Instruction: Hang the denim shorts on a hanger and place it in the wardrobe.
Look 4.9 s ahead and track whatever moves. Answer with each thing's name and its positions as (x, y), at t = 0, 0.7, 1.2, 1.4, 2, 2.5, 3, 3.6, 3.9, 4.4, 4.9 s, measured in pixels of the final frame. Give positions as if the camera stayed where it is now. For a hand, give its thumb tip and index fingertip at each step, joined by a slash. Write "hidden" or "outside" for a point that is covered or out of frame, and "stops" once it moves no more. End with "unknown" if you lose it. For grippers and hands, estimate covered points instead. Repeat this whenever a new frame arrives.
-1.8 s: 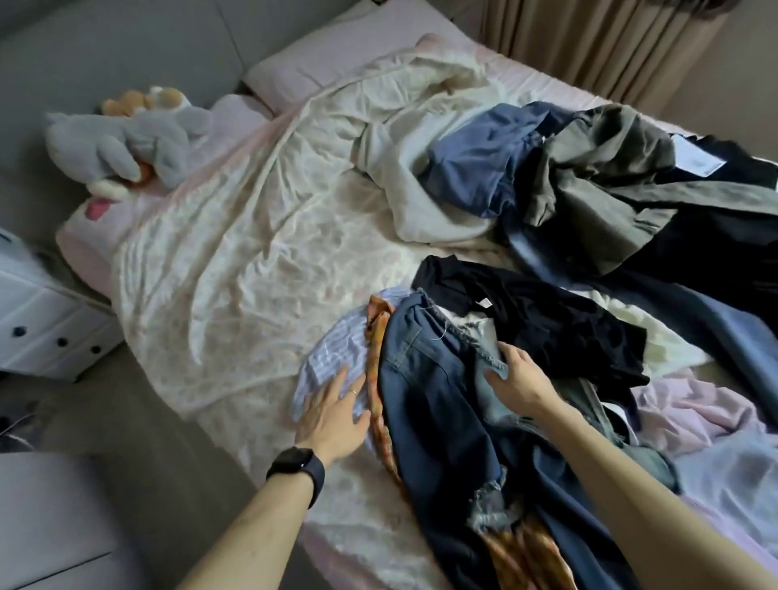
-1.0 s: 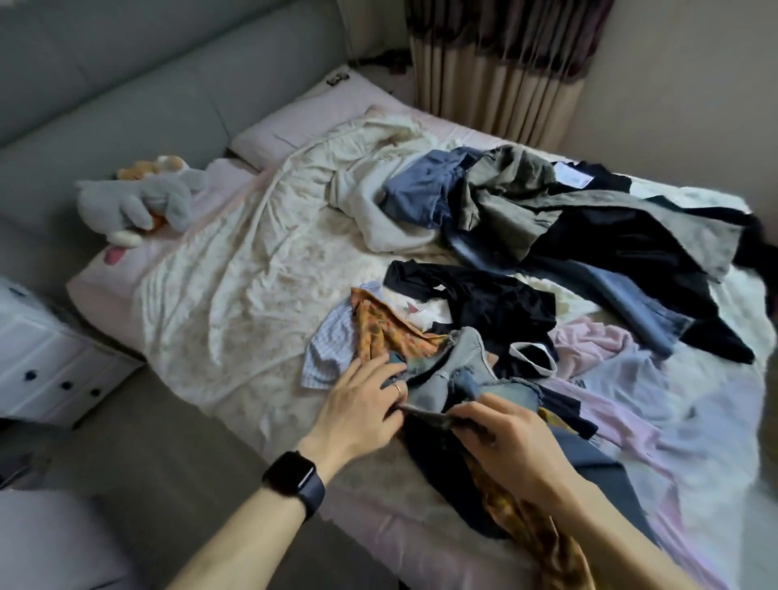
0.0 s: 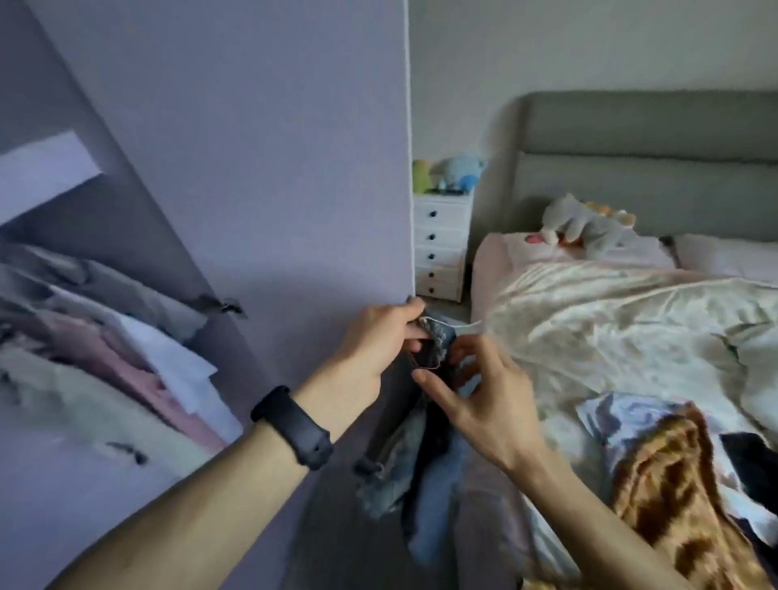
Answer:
frayed blue denim garment: (419, 456) (286, 479) (218, 496) (185, 528) outside outside outside outside outside outside outside
left hand: (422, 299)/(428, 315) (176, 435)/(163, 377) (55, 483)/(41, 492) (25, 535)/outside outside unknown
right hand: (418, 371)/(448, 354) (211, 373)/(188, 386) (159, 382)/(146, 375) (109, 400)/(97, 398) outside outside outside outside outside outside outside

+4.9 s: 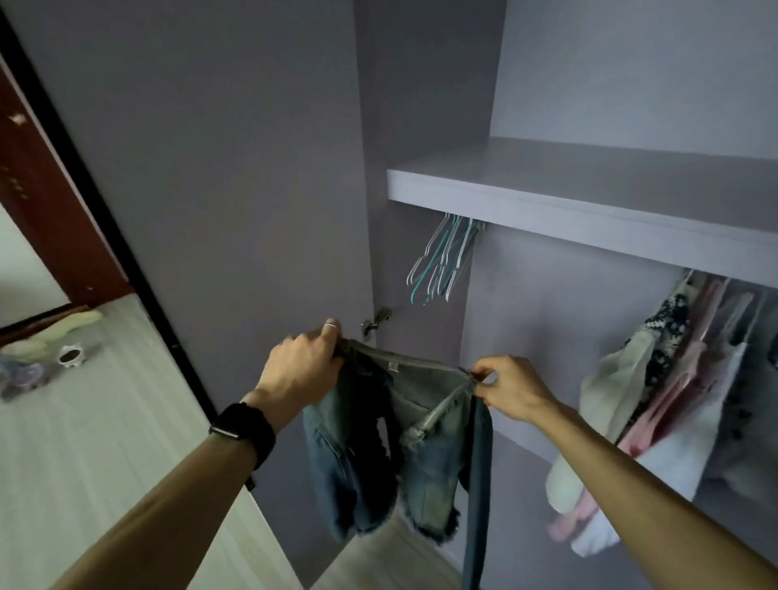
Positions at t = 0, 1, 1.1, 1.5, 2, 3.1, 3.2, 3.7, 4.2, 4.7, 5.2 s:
frayed blue denim garment: (399, 438) (356, 367) (356, 369) (351, 368) (348, 397) (418, 580) (418, 580) (418, 580) outside (440, 562) (443, 487)
white wire hanger: hidden (450, 242) (448, 246) (451, 246) (481, 255) (442, 566) (446, 589) outside outside (464, 503) (501, 389)
left hand: (334, 353)/(332, 336) (321, 283)/(328, 247) (323, 287)/(329, 251) (322, 286)/(330, 251) (308, 307)/(314, 296) (400, 560)/(395, 545) (414, 582)/(411, 566) outside outside (445, 523)/(451, 516) (406, 412)/(402, 388)
right hand: (469, 389)/(471, 388) (449, 274)/(445, 281) (444, 264)/(440, 281) (446, 263)/(445, 271) (489, 286)/(500, 315) (474, 589)/(468, 588) (474, 581)/(467, 586) outside outside (449, 531)/(454, 512) (475, 373)/(488, 381)

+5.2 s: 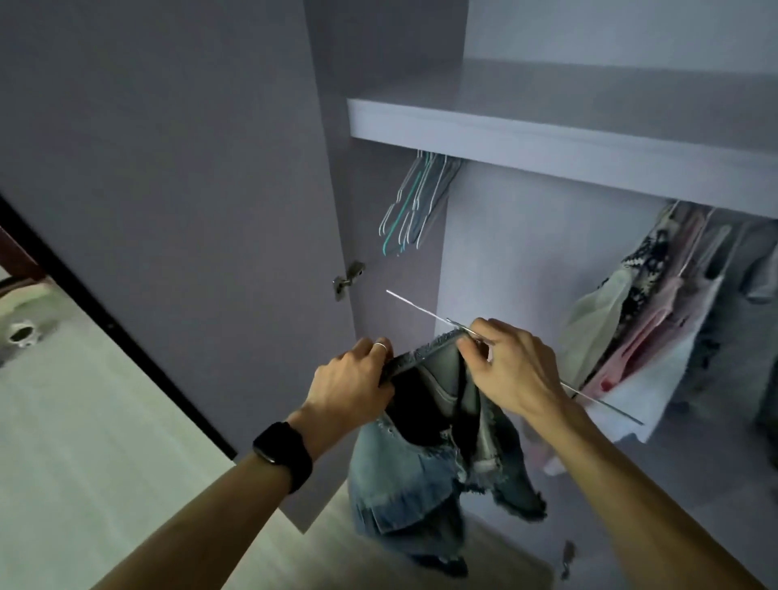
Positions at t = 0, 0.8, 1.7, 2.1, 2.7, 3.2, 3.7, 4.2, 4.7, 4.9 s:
frayed blue denim garment: (432, 456) (422, 393) (402, 370) (398, 374) (382, 344) (361, 271) (316, 321) (399, 313) (456, 307) (458, 325)
white wire hanger: (492, 353) (539, 337) (439, 406) (439, 330) (468, 224) (439, 142) (315, 172) (403, 207) (424, 221) (453, 223)
left hand: (390, 379)/(385, 354) (372, 278)/(370, 278) (446, 347)/(451, 334) (432, 285)/(424, 273) (444, 179)/(445, 165) (405, 89)/(406, 70) (261, 125)/(258, 115) (361, 168)/(361, 149) (401, 201)/(387, 204) (434, 217)/(435, 205)
right hand: (464, 335)/(478, 343) (530, 330)/(534, 342) (443, 341)/(432, 345) (453, 276)/(447, 285) (451, 387)/(455, 380) (428, 295)/(461, 271) (478, 240)/(490, 239) (525, 169)/(551, 187) (540, 128)/(555, 147) (476, 105)/(490, 135)

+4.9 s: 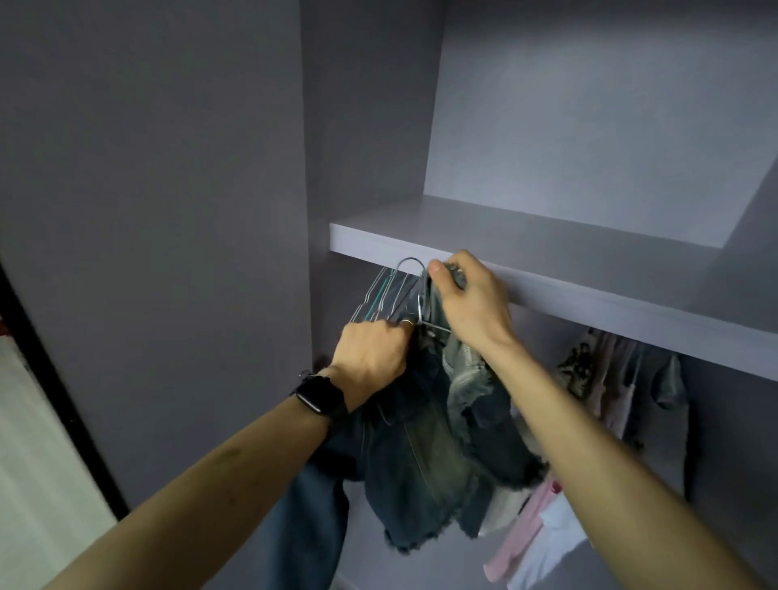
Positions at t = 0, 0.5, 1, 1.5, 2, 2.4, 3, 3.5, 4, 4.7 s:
frayed blue denim garment: (419, 432) (368, 411) (361, 457) (371, 451) (375, 453) (358, 447) (353, 405) (334, 424) (338, 428) (354, 447)
white wire hanger: (416, 341) (407, 339) (376, 362) (392, 362) (421, 356) (409, 351) (382, 310) (340, 325) (374, 346) (341, 364)
left hand: (401, 336)/(401, 325) (396, 326)/(394, 311) (371, 330)/(356, 304) (391, 340)/(377, 323) (430, 331)/(414, 330) (391, 336)/(392, 337) (388, 291)/(382, 298) (340, 298)/(330, 303) (381, 315)/(380, 318) (345, 347)/(345, 350)
right hand: (434, 261)/(444, 282) (428, 350)/(427, 343) (406, 342)/(416, 347) (421, 349)/(439, 364) (464, 354)/(468, 340) (446, 340)/(443, 333) (390, 353)/(423, 357) (449, 404)/(436, 382) (400, 351)/(431, 340) (440, 375)/(440, 366)

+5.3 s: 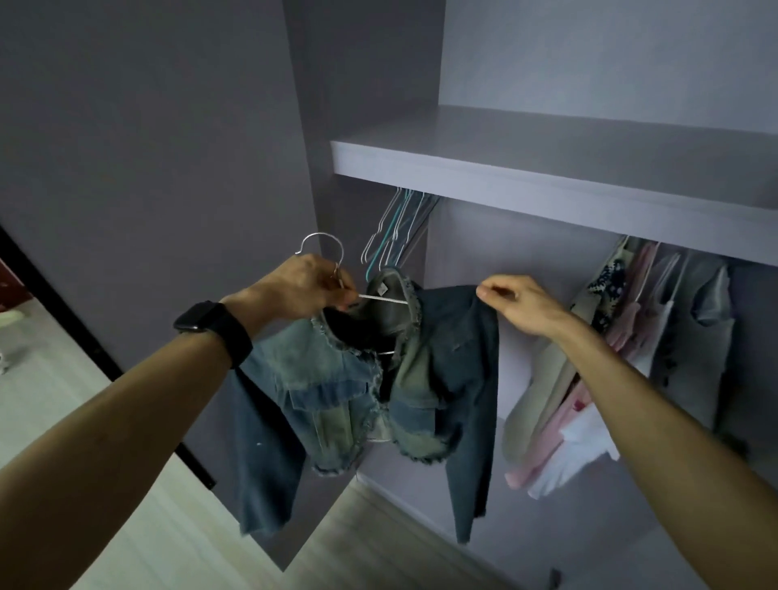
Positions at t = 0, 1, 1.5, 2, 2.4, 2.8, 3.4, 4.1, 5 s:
frayed blue denim garment: (371, 383) (368, 398) (417, 406) (434, 411) (433, 407) (451, 378) (486, 348) (553, 331) (543, 343)
white wire hanger: (353, 319) (376, 319) (417, 333) (462, 346) (444, 326) (456, 306) (525, 280) (587, 248) (582, 263)
left hand: (349, 297)/(352, 300) (385, 292)/(361, 291) (401, 313)/(396, 315) (465, 315)/(460, 324) (463, 305)/(455, 307) (439, 221)/(458, 182) (487, 194)/(485, 149) (487, 193)/(481, 151) (484, 195)/(477, 152)
right hand: (479, 292)/(475, 301) (425, 310)/(425, 305) (472, 317)/(474, 314) (492, 332)/(486, 328) (486, 322)/(481, 327) (497, 333)/(485, 331) (536, 277)/(531, 281) (591, 243)/(601, 248) (575, 263)/(590, 262)

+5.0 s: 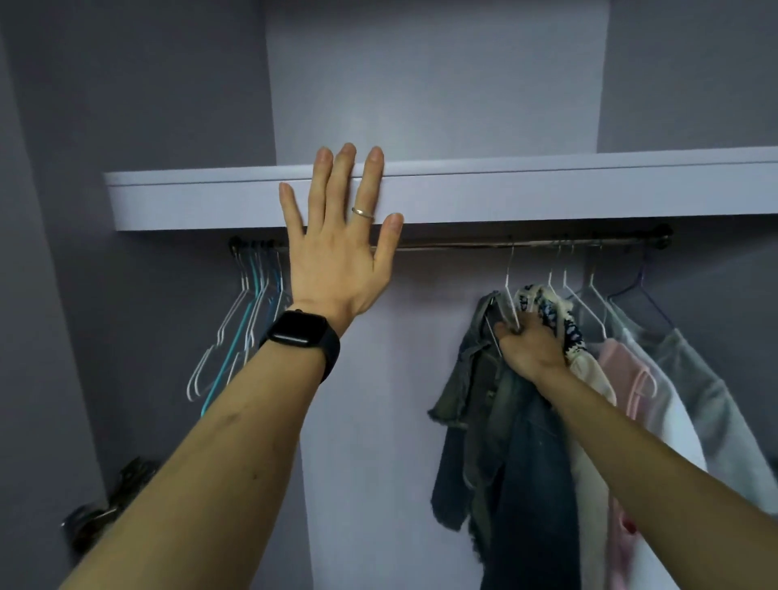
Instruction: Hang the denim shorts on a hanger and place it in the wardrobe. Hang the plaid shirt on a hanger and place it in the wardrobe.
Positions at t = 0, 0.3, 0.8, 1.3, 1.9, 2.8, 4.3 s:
frayed blue denim garment: (511, 450) (523, 451) (693, 571) stops
white wire hanger: (511, 319) (522, 268) (522, 268) hidden hidden hidden hidden
left hand: (389, 215)/(366, 154) (387, 261)/(370, 187) outside unknown
right hand: (500, 323)/(511, 323) (510, 365)/(507, 355) outside unknown

